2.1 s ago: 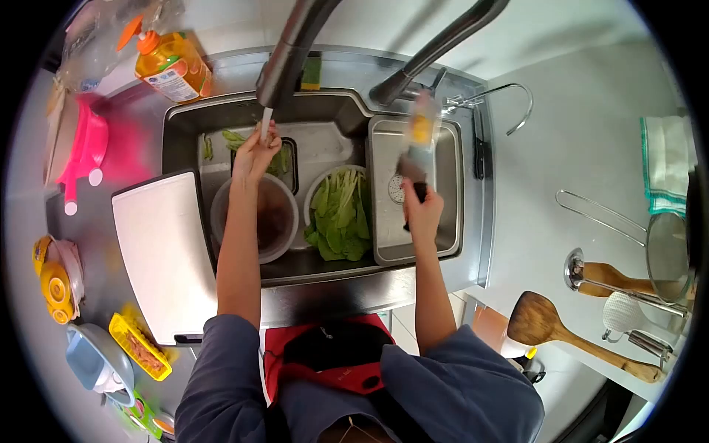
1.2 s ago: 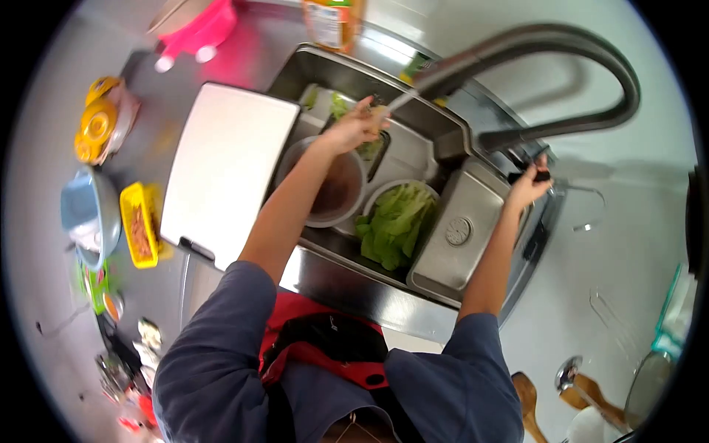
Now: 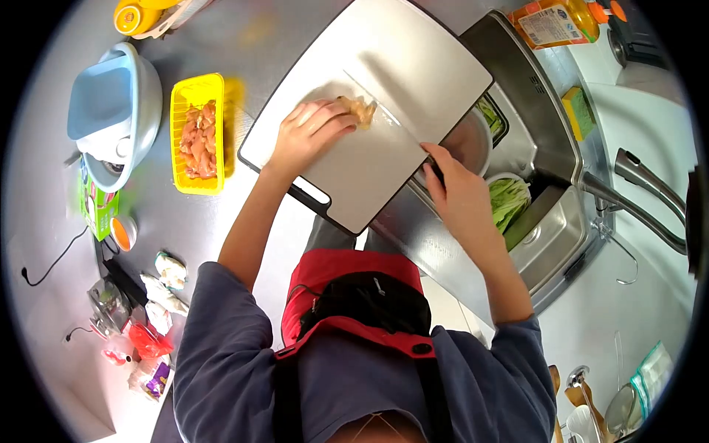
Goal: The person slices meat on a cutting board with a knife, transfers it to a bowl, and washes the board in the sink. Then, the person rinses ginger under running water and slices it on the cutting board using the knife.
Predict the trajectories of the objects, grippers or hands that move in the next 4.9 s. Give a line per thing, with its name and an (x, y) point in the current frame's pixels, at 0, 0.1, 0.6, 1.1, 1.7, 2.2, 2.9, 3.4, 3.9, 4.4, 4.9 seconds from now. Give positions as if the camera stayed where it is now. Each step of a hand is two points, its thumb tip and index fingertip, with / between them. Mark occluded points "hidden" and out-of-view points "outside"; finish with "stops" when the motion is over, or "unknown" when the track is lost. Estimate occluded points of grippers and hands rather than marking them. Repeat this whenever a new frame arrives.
kitchen knife with black handle: (393, 120) (402, 114) (413, 111) (385, 116) (385, 115) (395, 112) (383, 99) (384, 101) (389, 103) (392, 103) (368, 80)
piece of ginger root: (357, 110) (361, 107) (355, 101) (355, 99) (358, 98) (364, 96) (367, 95) stops
left hand: (347, 130)/(351, 120) (344, 121)/(352, 109) (341, 98)/(338, 84) (351, 122)/(351, 105) (334, 110)/(355, 98) (338, 110)/(355, 96) (346, 104)/(363, 89) stops
right hand: (427, 170)/(429, 149) (431, 166)/(432, 144) (439, 162)/(441, 144) (410, 165)/(420, 156) (421, 161)/(431, 151) (436, 155)/(442, 142) (429, 136)/(431, 125) (432, 144)/(436, 133) (437, 146)/(442, 135) (442, 149)/(446, 132) (417, 117)/(418, 107)

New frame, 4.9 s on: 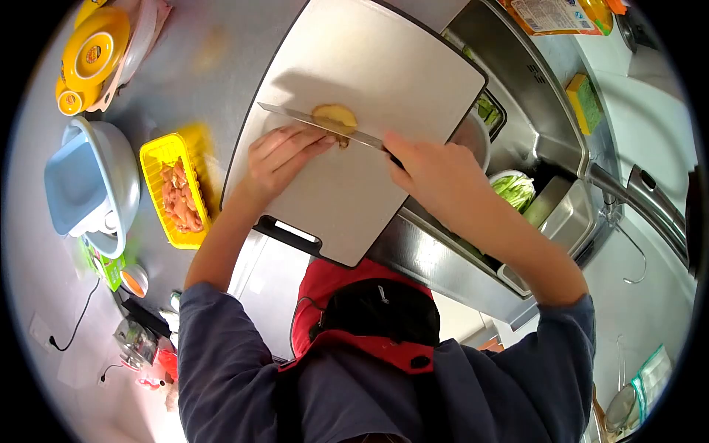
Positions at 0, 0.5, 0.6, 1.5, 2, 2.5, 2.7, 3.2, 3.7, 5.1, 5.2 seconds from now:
kitchen knife with black handle: (332, 126) (354, 144) (339, 136) (339, 135) (325, 135) (303, 111) (315, 128) (303, 126) (309, 123) (288, 116) (291, 108)
piece of ginger root: (337, 136) (335, 138) (335, 138) (317, 128) (306, 135) (314, 126) (314, 128) (311, 134) (315, 127) (302, 134) (294, 145)
left hand: (316, 151)/(326, 137) (315, 152)/(322, 138) (315, 152)/(322, 138) (301, 145)/(312, 131) (293, 148)/(304, 134) (298, 148)/(309, 131) (296, 146)/(309, 128) (295, 150)/(307, 132) (297, 145)/(308, 130) (289, 148)/(293, 138) (281, 161)/(282, 157)
right hand: (396, 164)/(396, 149) (412, 186)/(416, 172) (403, 178)/(404, 166) (392, 172)/(400, 158) (399, 175)/(399, 161) (351, 136)/(355, 121) (375, 157)/(380, 138) (364, 156)/(369, 146) (363, 153)/(376, 139) (334, 138)/(348, 117) (337, 130)/(351, 120)

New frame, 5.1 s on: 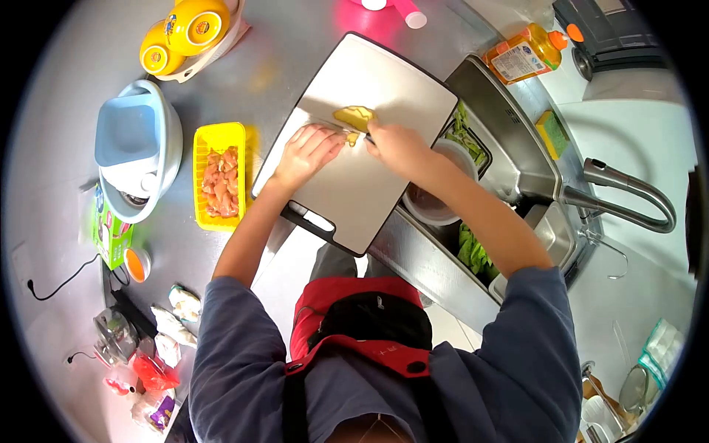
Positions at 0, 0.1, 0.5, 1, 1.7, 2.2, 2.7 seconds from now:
kitchen knife with black handle: (337, 125) (341, 119) (341, 126) (341, 135) (341, 132) (347, 133) (359, 157)
piece of ginger root: (347, 137) (342, 143) (362, 56) stops
left hand: (335, 145)/(343, 136) (330, 153)/(335, 145) (358, 52)/(359, 46) (348, 128)/(347, 120) (354, 119)/(357, 112) (366, 119)/(367, 108) (345, 109)/(353, 97)
right hand: (367, 145)/(377, 134) (371, 138)/(380, 134) (370, 145)/(380, 139) (375, 149)/(389, 138) (374, 148)/(385, 134) (389, 137)/(390, 130) (404, 168)/(408, 159)

